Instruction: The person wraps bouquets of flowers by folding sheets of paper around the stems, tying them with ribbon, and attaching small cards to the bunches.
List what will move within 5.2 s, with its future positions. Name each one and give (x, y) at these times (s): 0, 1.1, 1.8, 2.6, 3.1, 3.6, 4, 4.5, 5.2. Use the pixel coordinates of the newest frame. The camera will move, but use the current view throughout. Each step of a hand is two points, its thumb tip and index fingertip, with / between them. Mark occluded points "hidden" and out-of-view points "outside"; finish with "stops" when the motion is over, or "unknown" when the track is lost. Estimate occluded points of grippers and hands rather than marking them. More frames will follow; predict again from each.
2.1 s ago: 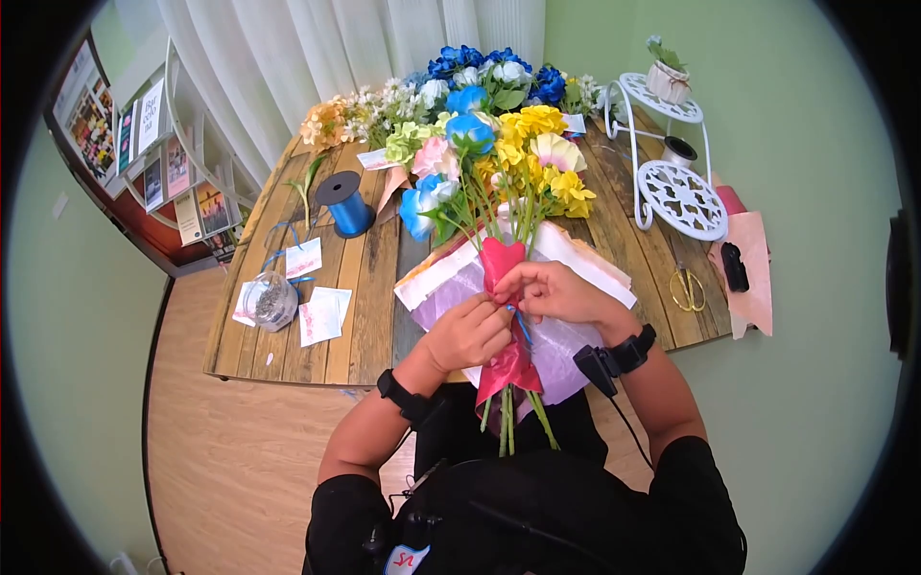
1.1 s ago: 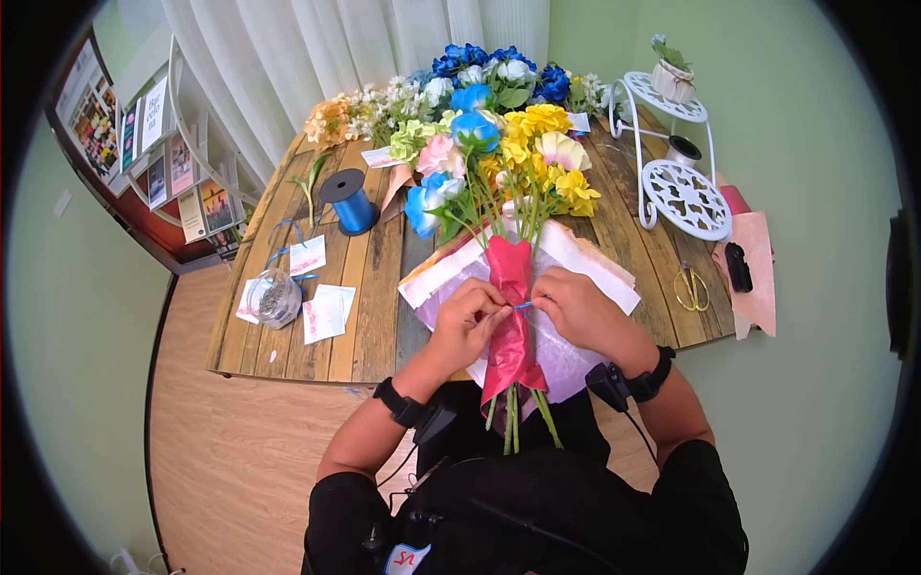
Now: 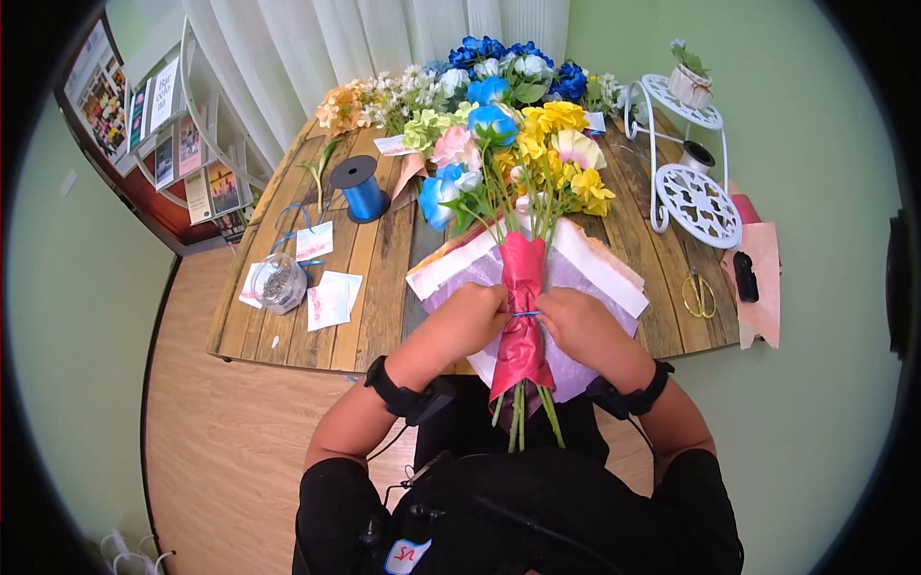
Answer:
left hand: (511, 317)/(503, 313) (514, 309)/(516, 314) (512, 306)/(518, 307) (519, 310)/(524, 305) (521, 314)/(526, 305) (516, 307)/(521, 304) (521, 321)/(522, 316) stops
right hand: (544, 317)/(547, 313) (546, 307)/(544, 308) (547, 311)/(533, 306) (533, 313)/(538, 304) (530, 311)/(533, 306) (533, 320)/(526, 313) (533, 311)/(539, 301) (532, 309)/(537, 300) (528, 305)/(524, 307)

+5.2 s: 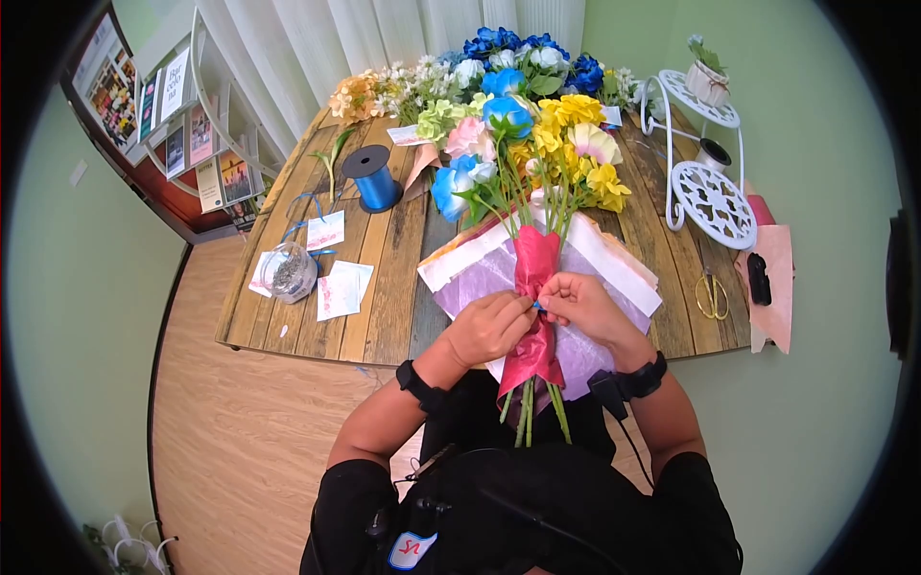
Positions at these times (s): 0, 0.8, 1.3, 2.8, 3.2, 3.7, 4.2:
left hand: (528, 316)/(527, 312) (511, 332)/(517, 317) (504, 323)/(494, 307) (297, 262)/(298, 257) stops
right hand: (541, 300)/(537, 302) (556, 306)/(560, 302) (577, 294)/(578, 290) (339, 300)/(337, 282) (334, 295)/(337, 281) (338, 316)/(342, 282) (340, 295)/(351, 293)

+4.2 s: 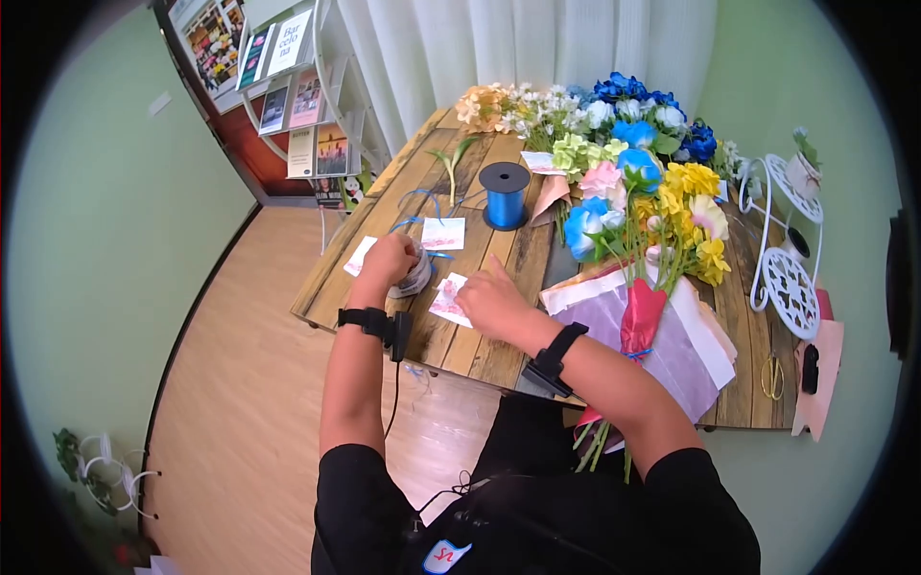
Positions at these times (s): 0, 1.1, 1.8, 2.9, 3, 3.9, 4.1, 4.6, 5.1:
white card with pink print: (452, 295) (502, 265) (557, 262) (644, 313) (649, 314) (653, 324) stops
small metal paper clip: hidden hidden (501, 244) hidden hidden (664, 273) (663, 271) hidden hidden
left hand: (413, 260)/(410, 256) (408, 258)/(409, 253) (489, 229)/(489, 240) (656, 290)/(651, 291) (656, 292)/(652, 291) (653, 318)/(653, 285) (652, 320)/(652, 297) stops
right hand: (459, 304)/(468, 304) (519, 267)/(522, 278) (589, 265)/(580, 252) (655, 305)/(663, 303) (662, 301)/(669, 300) (669, 272)/(665, 269) (664, 275)/(663, 273) (656, 277)/(655, 277) (655, 278)/(654, 273)

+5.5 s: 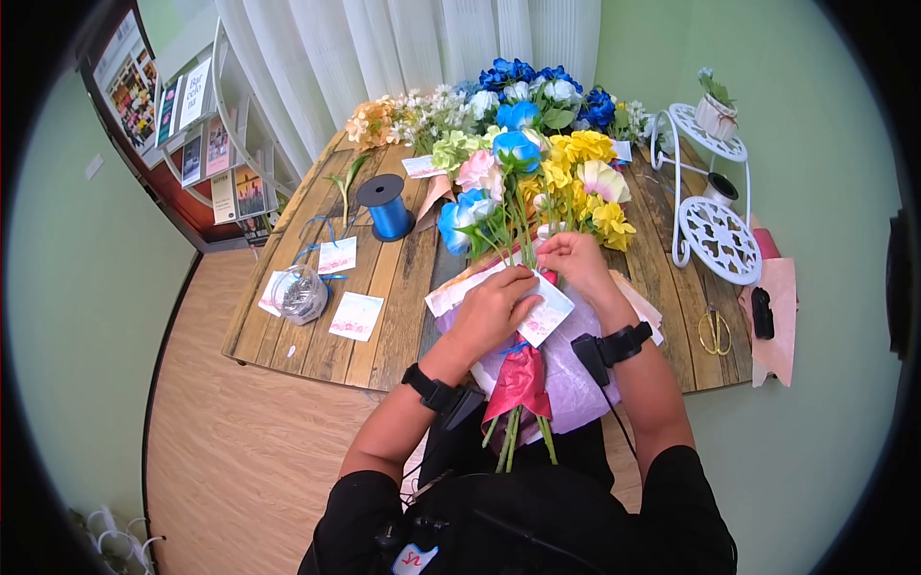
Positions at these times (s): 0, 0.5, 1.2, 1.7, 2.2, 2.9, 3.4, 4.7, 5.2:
small metal paper clip: hidden (529, 248) (526, 254) (526, 256) (522, 255) (523, 258) (523, 264) (524, 273) hidden
left hand: (537, 301)/(536, 283) (536, 302)/(534, 285) (519, 291)/(525, 277) (520, 290)/(525, 278) (522, 287)/(527, 277) (521, 288)/(522, 275) (521, 290)/(522, 278) (520, 290)/(519, 280) (515, 294)/(505, 271)
right hand: (539, 260)/(537, 253) (536, 254)/(536, 249) (530, 253)/(528, 246) (530, 259)/(526, 252) (527, 259)/(525, 253) (530, 259)/(528, 256) (531, 265)/(530, 264) (538, 277)/(541, 270) (545, 300)/(569, 297)

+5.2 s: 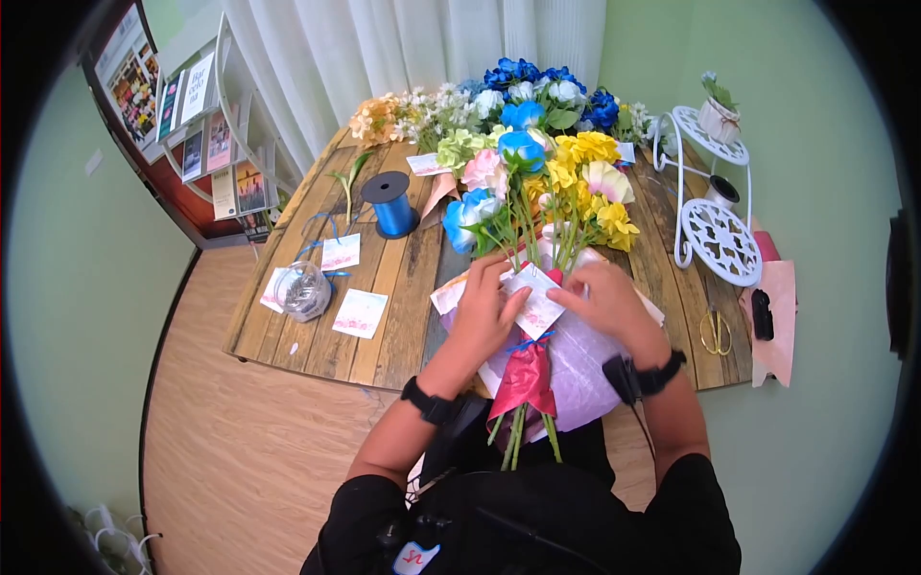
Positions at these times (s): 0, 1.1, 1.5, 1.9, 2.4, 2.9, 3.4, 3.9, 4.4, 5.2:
mixed bouquet in red paper: (537, 259) (558, 245) (540, 203) (482, 120) (331, 104) (331, 144) (340, 167) (350, 181) (343, 181) (338, 182)
blue ribbon piece: (530, 341) (560, 324) (541, 281) (481, 203) (321, 134) (326, 156) (333, 180) (349, 196) (340, 201) (333, 201)
white card with pink print: (535, 300) (560, 273) (541, 219) (470, 129) (318, 95) (320, 132) (330, 159) (342, 174) (332, 181) (325, 182)
left hand: (522, 292)/(513, 269) (490, 388)/(475, 347) (492, 405)/(492, 376) (490, 408)/(493, 378) (485, 406)/(487, 370) (493, 401)/(496, 372) (496, 401)/(510, 369) (493, 391)/(506, 353) (498, 401)/(501, 369) (484, 403)/(487, 369)
right hand: (552, 298)/(575, 296) (541, 336)/(550, 313) (524, 294)/(535, 265) (461, 222)/(475, 179) (313, 151)/(321, 139) (319, 167)/(324, 159) (322, 191)/(324, 189) (343, 206)/(346, 201) (336, 207)/(346, 206) (381, 322)/(353, 302)

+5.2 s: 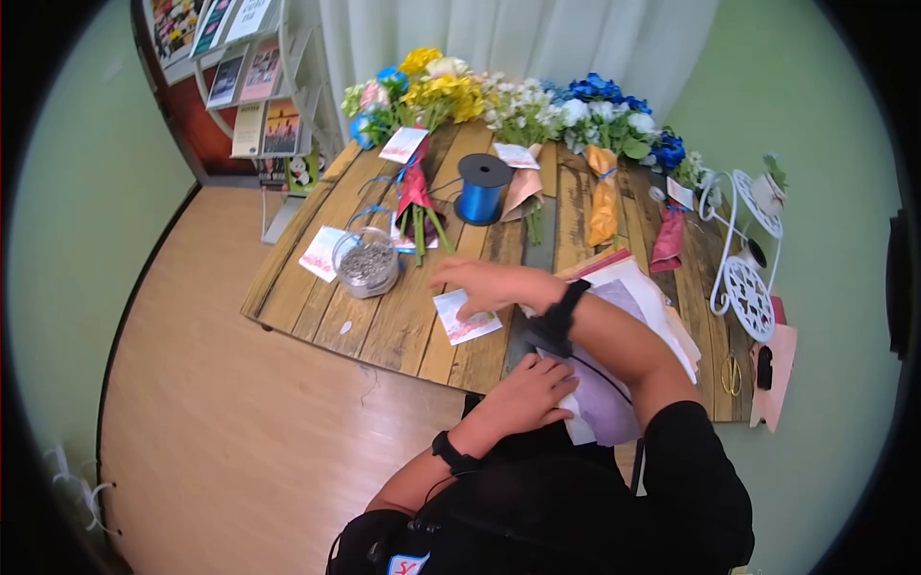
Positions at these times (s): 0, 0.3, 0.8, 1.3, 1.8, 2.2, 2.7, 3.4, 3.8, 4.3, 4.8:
white card with pink print: (466, 316) (476, 323) (488, 339) (617, 289) (624, 306) (621, 317) (616, 316) (581, 247) (603, 273) (591, 276) (581, 279)
blue and white bouquet in orange paper: (600, 151) (600, 151) (600, 151) (600, 151) (600, 151) (603, 142) (648, 118) (640, 250) (624, 267) (623, 253) (623, 253)
left hand: (571, 414)/(578, 382) (574, 415)/(582, 382) (577, 419)/(580, 388) (577, 275)/(574, 265) (609, 304)/(609, 303) (612, 315)/(602, 310) (608, 316)/(609, 302) (551, 243)/(555, 225) (580, 265)/(584, 255) (571, 280)/(575, 274) (581, 281)/(585, 272)
right hand: (464, 316)/(434, 288) (464, 320)/(444, 300) (465, 305)/(465, 293) (609, 263)/(606, 252) (595, 197)/(611, 203) (602, 186)/(601, 184) (652, 175)/(655, 170) (632, 345)/(636, 332) (617, 360)/(620, 353) (462, 269)/(462, 258) (381, 253)/(381, 250)

